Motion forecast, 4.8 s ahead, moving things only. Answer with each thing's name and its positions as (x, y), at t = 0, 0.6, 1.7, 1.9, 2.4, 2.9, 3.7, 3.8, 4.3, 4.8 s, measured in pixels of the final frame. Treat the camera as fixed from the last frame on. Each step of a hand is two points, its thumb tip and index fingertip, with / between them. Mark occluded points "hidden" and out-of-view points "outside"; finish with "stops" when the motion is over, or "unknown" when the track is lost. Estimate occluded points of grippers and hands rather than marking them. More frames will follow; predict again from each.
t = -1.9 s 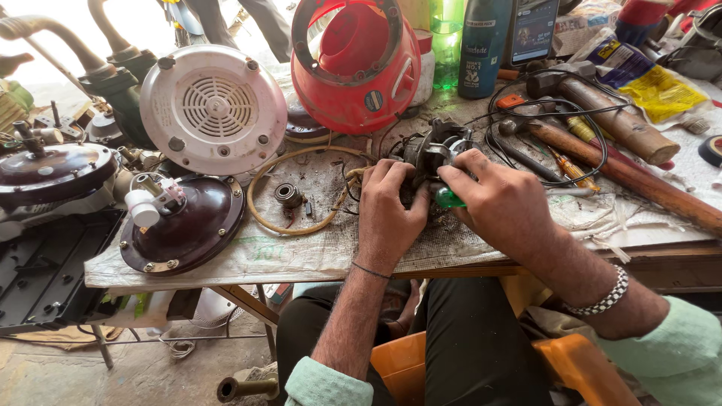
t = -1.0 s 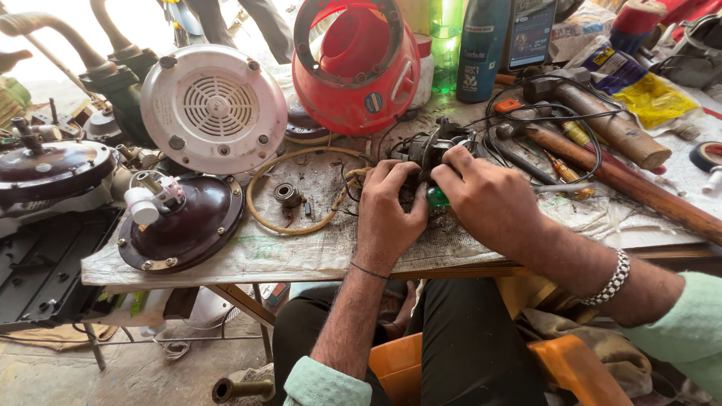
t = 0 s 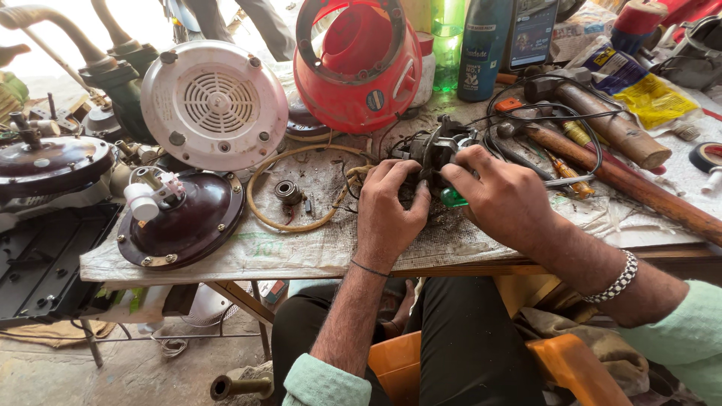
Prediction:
green-handled screwdriver: (460, 196) (461, 199) (383, 173) (372, 172) (543, 86) (574, 137) (520, 169) (515, 171) (494, 191) (485, 215)
small electric motor: (434, 156) (436, 156) (453, 145) (439, 158) (438, 167) (431, 173) (426, 182) (424, 185) (409, 193) (408, 190)
left hand: (424, 186)/(418, 167) (423, 185)/(417, 167) (428, 192)/(413, 174) (428, 194)/(413, 173) (419, 192)/(404, 160) (450, 210)/(415, 129) (441, 179)/(425, 155) (429, 173)/(424, 154) (423, 204)/(406, 156) (438, 199)/(399, 166)
right hand: (462, 193)/(450, 170) (462, 189)/(453, 168) (374, 182)/(372, 173) (342, 180)/(338, 181) (513, 115)/(537, 93) (560, 146)/(647, 121) (501, 166)/(584, 147) (497, 166)/(577, 152) (489, 214)/(516, 183) (492, 246)/(505, 223)

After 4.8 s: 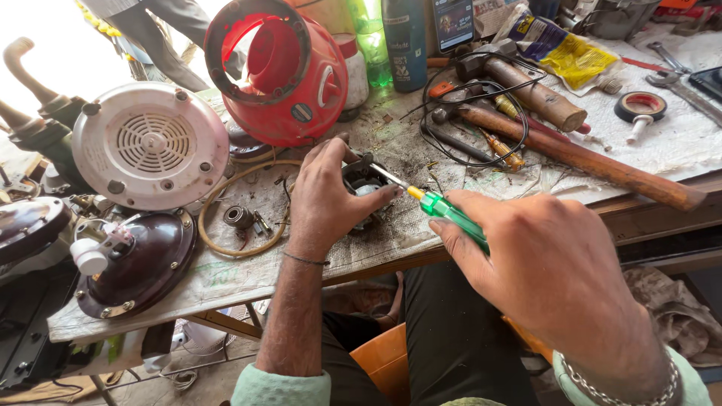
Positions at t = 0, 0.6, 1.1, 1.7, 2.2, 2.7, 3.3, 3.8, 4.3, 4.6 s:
green-handled screwdriver: (430, 203) (423, 211) (423, 214) (436, 190) (434, 195) (435, 188) (416, 169) (413, 211) (425, 193) (422, 193)
small electric motor: (363, 189) (365, 189) (365, 188) (371, 180) (373, 180) (366, 189) (362, 149) (361, 172) stops
left hand: (394, 192)/(350, 168) (393, 190)/(352, 167) (389, 191)/(354, 165) (388, 180)/(359, 151) (391, 178)/(361, 142) (393, 194)/(370, 147) (392, 147)/(341, 139) (383, 196)/(333, 178) (371, 190)/(341, 173) (368, 191)/(336, 176)
right hand: (440, 232)/(452, 207) (434, 239)/(445, 213) (430, 239)/(452, 227) (443, 200)/(444, 179) (447, 216)/(453, 182) (446, 204)/(461, 186) (427, 192)/(442, 165) (429, 243)/(437, 209) (446, 220)/(453, 186) (441, 226)/(448, 185)

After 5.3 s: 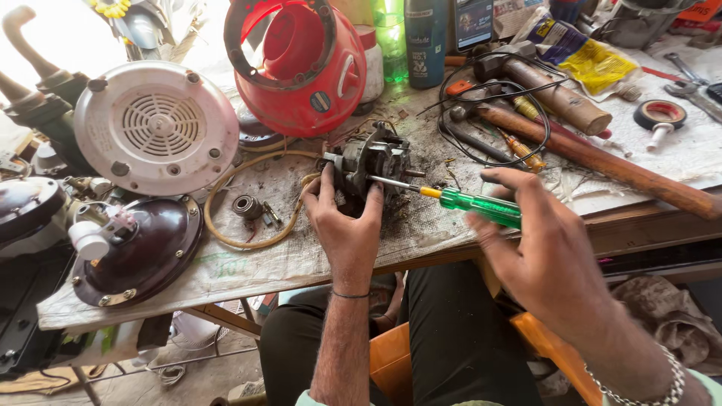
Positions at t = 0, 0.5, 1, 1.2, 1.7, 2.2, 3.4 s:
right hand: (475, 221)/(480, 191) (474, 214)/(482, 195) (471, 209)/(486, 179) (472, 206)/(486, 180) (474, 209)/(483, 187) (474, 215)/(486, 185) (481, 214)/(490, 185)

